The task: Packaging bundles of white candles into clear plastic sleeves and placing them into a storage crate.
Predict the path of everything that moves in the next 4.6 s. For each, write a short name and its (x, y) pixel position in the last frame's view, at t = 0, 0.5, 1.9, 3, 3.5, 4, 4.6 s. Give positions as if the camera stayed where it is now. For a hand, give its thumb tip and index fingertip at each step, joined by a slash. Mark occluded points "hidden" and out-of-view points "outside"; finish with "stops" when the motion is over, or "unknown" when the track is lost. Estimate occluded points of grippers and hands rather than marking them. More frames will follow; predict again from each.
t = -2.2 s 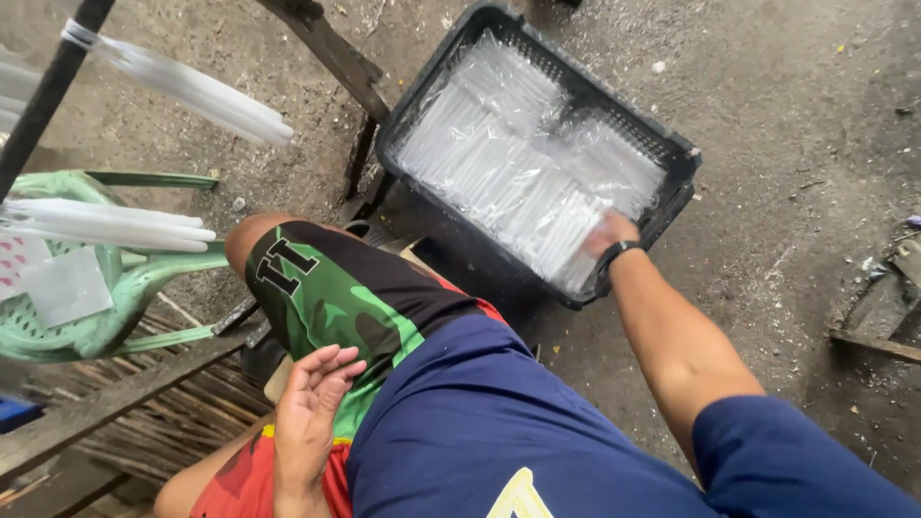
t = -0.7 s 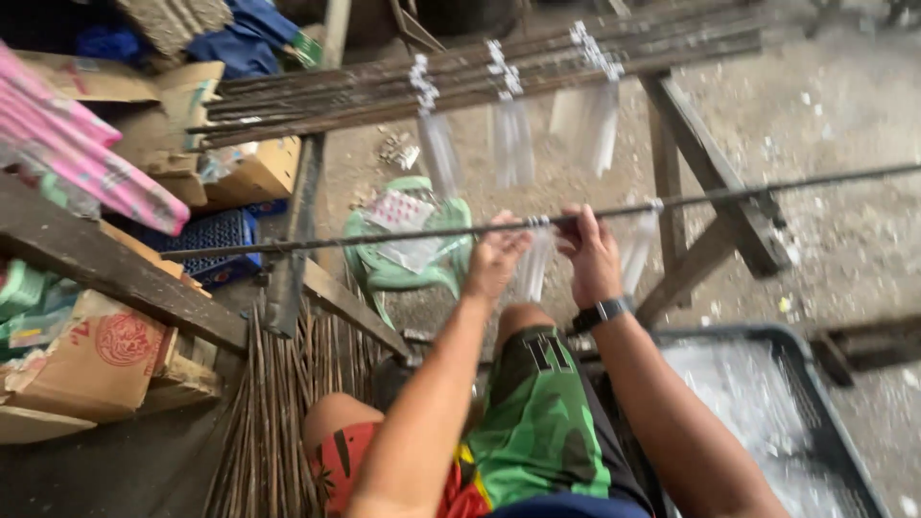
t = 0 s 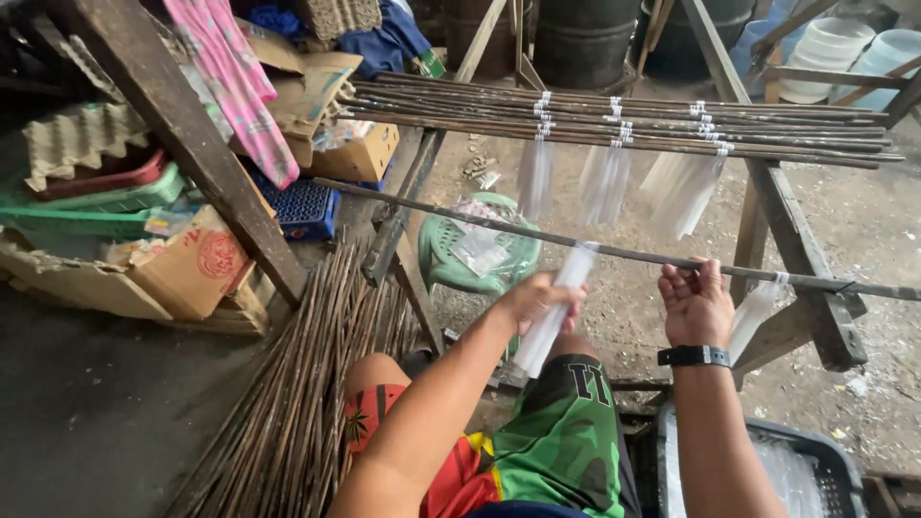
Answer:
bundle of white candles: (554, 309) (469, 268) (270, 218) (529, 340) (494, 328) (475, 331) (474, 321)
long thin wooden rod: (619, 252) (606, 228) (578, 222) (551, 249) stops
left hand: (582, 291)/(578, 289) (504, 252)/(504, 242) (191, 100)/(204, 108) (499, 311)/(486, 293) (499, 320)/(497, 329) (479, 308)/(481, 315) (491, 309)/(487, 319)
right hand: (720, 263)/(698, 261) (745, 258)/(725, 261) (748, 262)/(728, 265) (522, 325)/(516, 319) (493, 284)/(484, 287) (526, 265)/(527, 273) (546, 283)/(547, 278)

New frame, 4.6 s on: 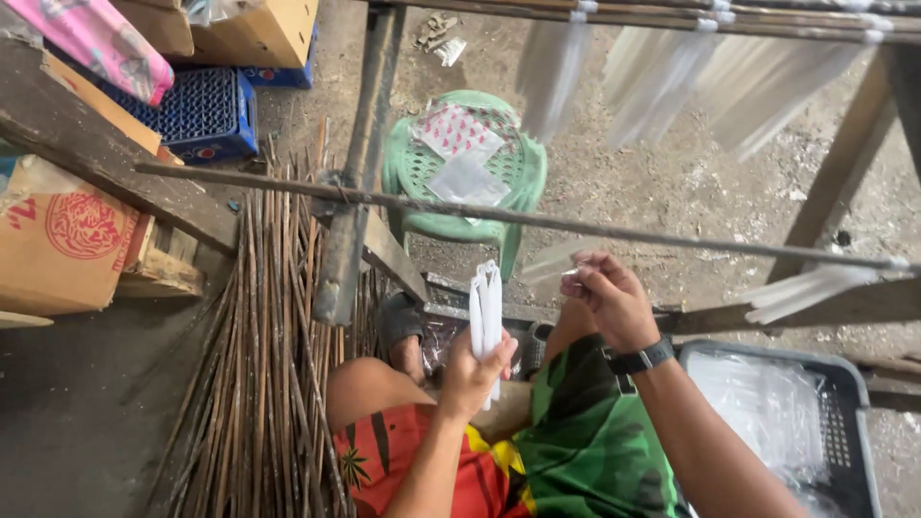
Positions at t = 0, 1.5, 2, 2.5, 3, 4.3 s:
bundle of white candles: (486, 331) (597, 471) (521, 428) outside outside (566, 489)
clear plastic sleeve: (554, 265) (634, 489) (591, 428) (626, 425) (620, 411) (581, 400)
left hand: (518, 338)/(511, 346) outside/(605, 496) (568, 453)/(561, 450) outside outside (585, 495)/(592, 475)
right hand: (584, 271)/(584, 263) (631, 480)/(634, 482) (626, 460)/(641, 427) (643, 413)/(644, 419) (634, 413)/(608, 394) (599, 438)/(578, 410)

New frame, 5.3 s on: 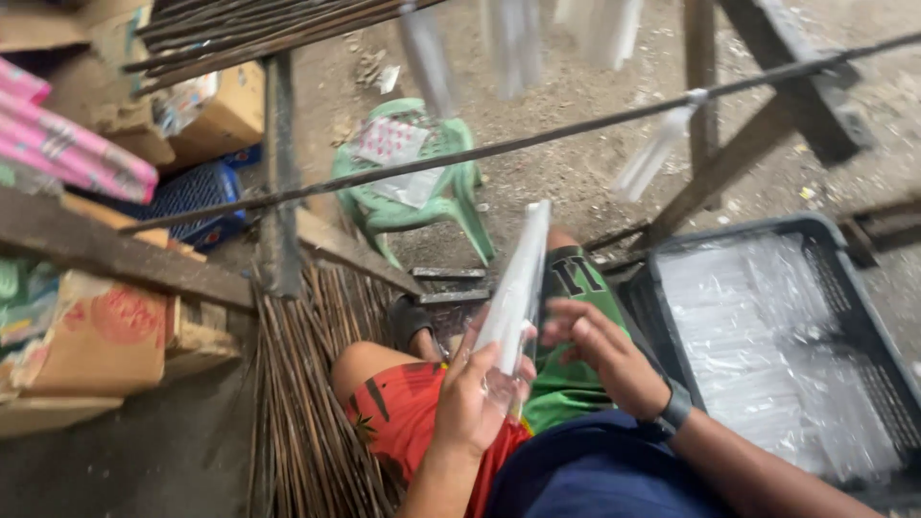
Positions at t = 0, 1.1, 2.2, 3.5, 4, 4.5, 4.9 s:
bundle of white candles: (511, 302) (721, 317) (762, 383) (850, 452) stops
clear plastic sleeve: (514, 309) (719, 324) (761, 385) (850, 452) stops
left hand: (501, 347)/(499, 309) (644, 358)/(633, 352) (643, 369)/(635, 347) (625, 370)/(619, 351) (616, 376)/(610, 359) stops
right hand: (578, 329)/(552, 314) (774, 313)/(721, 283) (795, 364)/(762, 347) outside/(829, 480) (749, 469)/(741, 462) (757, 480)/(748, 462) (769, 464)/(784, 435)

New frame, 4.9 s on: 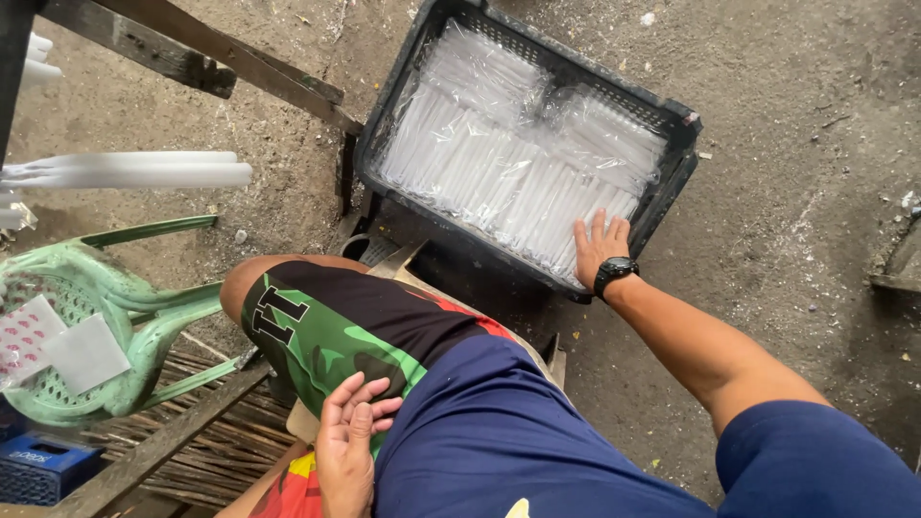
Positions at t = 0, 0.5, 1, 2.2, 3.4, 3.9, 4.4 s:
bundle of white candles: (140, 171) (140, 171) (140, 171) (140, 171) hidden hidden (293, 297)
long thin wooden rod: (12, 65) (12, 65) (12, 65) outside outside outside hidden
left hand: (362, 406)/(359, 378) (361, 406)/(360, 379) (358, 403)/(357, 376) outside outside outside outside
right hand: (582, 258)/(578, 220) (492, 272)/(454, 224) (564, 229)/(602, 183) (115, 234)/(68, 184) unknown

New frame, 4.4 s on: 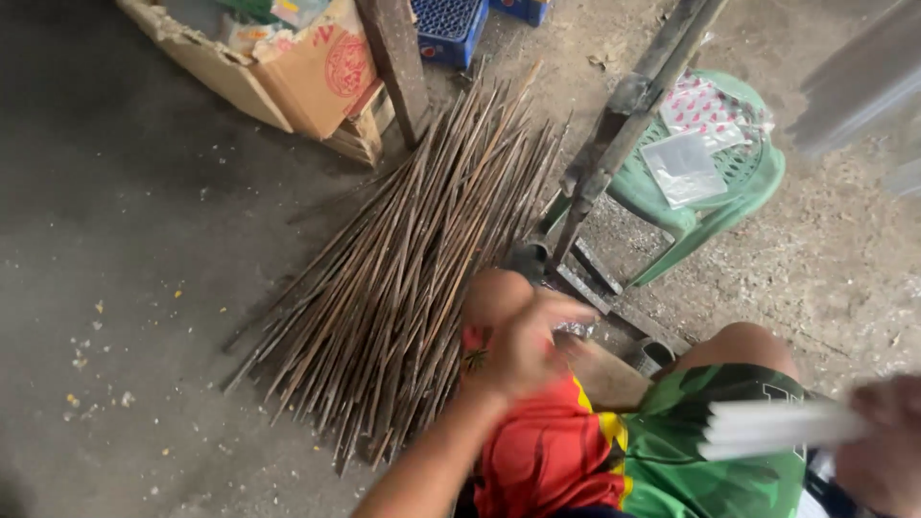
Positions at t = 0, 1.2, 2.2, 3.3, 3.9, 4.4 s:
bundle of white candles: (789, 427) (699, 319) (688, 259) (843, 419) (814, 400) outside
clear plastic sleeve: hidden hidden (829, 245) outside (904, 490) outside
left hand: (585, 346)/(589, 312) (671, 324)/(658, 303) (698, 296)/(688, 295) (862, 510)/(833, 470) (888, 499)/(861, 506) outside
right hand: (887, 415)/(890, 417) (719, 131)/(716, 148) (866, 236)/(841, 230) outside outside outside

